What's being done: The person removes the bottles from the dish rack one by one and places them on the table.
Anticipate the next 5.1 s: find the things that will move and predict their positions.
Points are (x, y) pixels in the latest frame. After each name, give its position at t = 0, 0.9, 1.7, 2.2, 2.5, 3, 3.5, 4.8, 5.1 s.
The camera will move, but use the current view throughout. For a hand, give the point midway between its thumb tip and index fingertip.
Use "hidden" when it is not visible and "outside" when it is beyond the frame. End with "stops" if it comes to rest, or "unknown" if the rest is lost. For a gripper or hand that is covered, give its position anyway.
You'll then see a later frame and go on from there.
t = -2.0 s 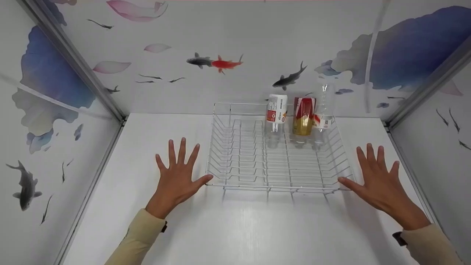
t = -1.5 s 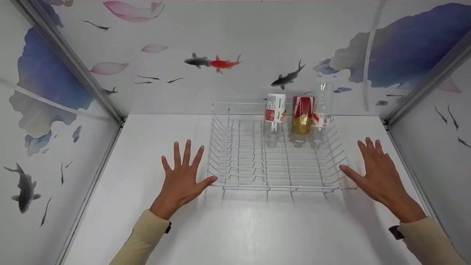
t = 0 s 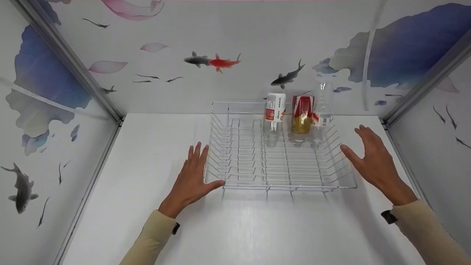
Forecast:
right hand: (351, 139) (353, 133) (354, 129) (353, 125) (350, 123) (342, 119) (336, 115) (328, 113) (328, 113)

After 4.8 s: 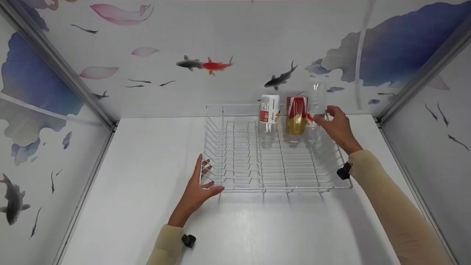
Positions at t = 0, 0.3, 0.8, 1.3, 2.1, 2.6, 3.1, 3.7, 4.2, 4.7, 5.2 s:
clear plastic water bottle with narrow red and white label: (316, 115) (316, 114) (316, 113) (316, 113) (319, 107) (320, 108) (318, 113) (320, 117) (319, 121) (310, 129) (303, 132)
right hand: (322, 113) (322, 114) (319, 114) (318, 115) (322, 109) (323, 111) (323, 116) (325, 121) (324, 125) (315, 133) (308, 138)

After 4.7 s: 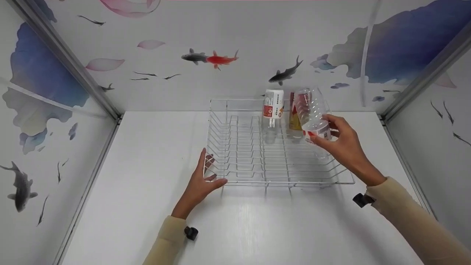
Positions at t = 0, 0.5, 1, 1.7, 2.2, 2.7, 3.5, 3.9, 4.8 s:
clear plastic water bottle with narrow red and white label: (314, 124) (307, 127) (301, 132) (296, 137) (294, 139) (292, 142) (290, 145) (289, 148) (285, 158)
left hand: (220, 164) (220, 164) (220, 163) (220, 163) (219, 163) (218, 163) (220, 165) (226, 166) (233, 169)
right hand: (319, 128) (312, 133) (306, 138) (302, 144) (301, 147) (298, 150) (296, 154) (296, 156) (291, 163)

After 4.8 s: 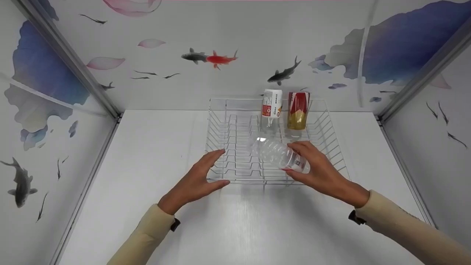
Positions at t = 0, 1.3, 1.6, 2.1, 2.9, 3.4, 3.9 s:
clear plastic water bottle with narrow red and white label: (283, 156) (273, 171) (271, 172) (268, 176) (266, 178) stops
left hand: (232, 167) (247, 170) (251, 172) (259, 176) (265, 179) (267, 183) (267, 183)
right hand: (289, 161) (285, 174) (283, 176) (279, 179) (277, 182) stops

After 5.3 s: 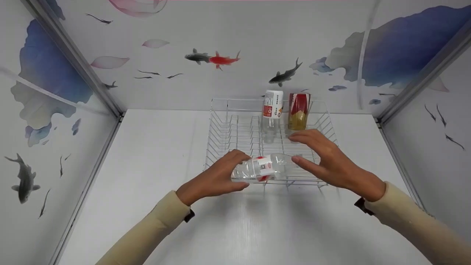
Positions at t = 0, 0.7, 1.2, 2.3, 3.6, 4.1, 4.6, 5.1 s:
clear plastic water bottle with narrow red and white label: (263, 167) (233, 152) (216, 138) (188, 132) (181, 133) (180, 130) stops
left hand: (254, 173) (230, 161) (215, 149) (194, 144) (187, 143) (186, 140) stops
right hand: (293, 151) (305, 143) (307, 143) (316, 133) (316, 124) (315, 121) (315, 117) (317, 116)

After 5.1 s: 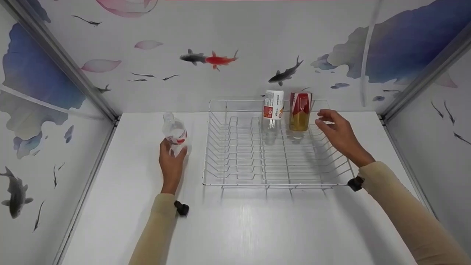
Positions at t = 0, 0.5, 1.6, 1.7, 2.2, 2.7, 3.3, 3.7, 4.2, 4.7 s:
left hand: (183, 142) (183, 150) (192, 165) (195, 166) (208, 169) (215, 168) (221, 166) stops
right hand: (320, 117) (321, 114) (325, 111) (325, 110) (320, 108) (313, 111) (310, 115) (307, 115) (303, 116) (302, 117)

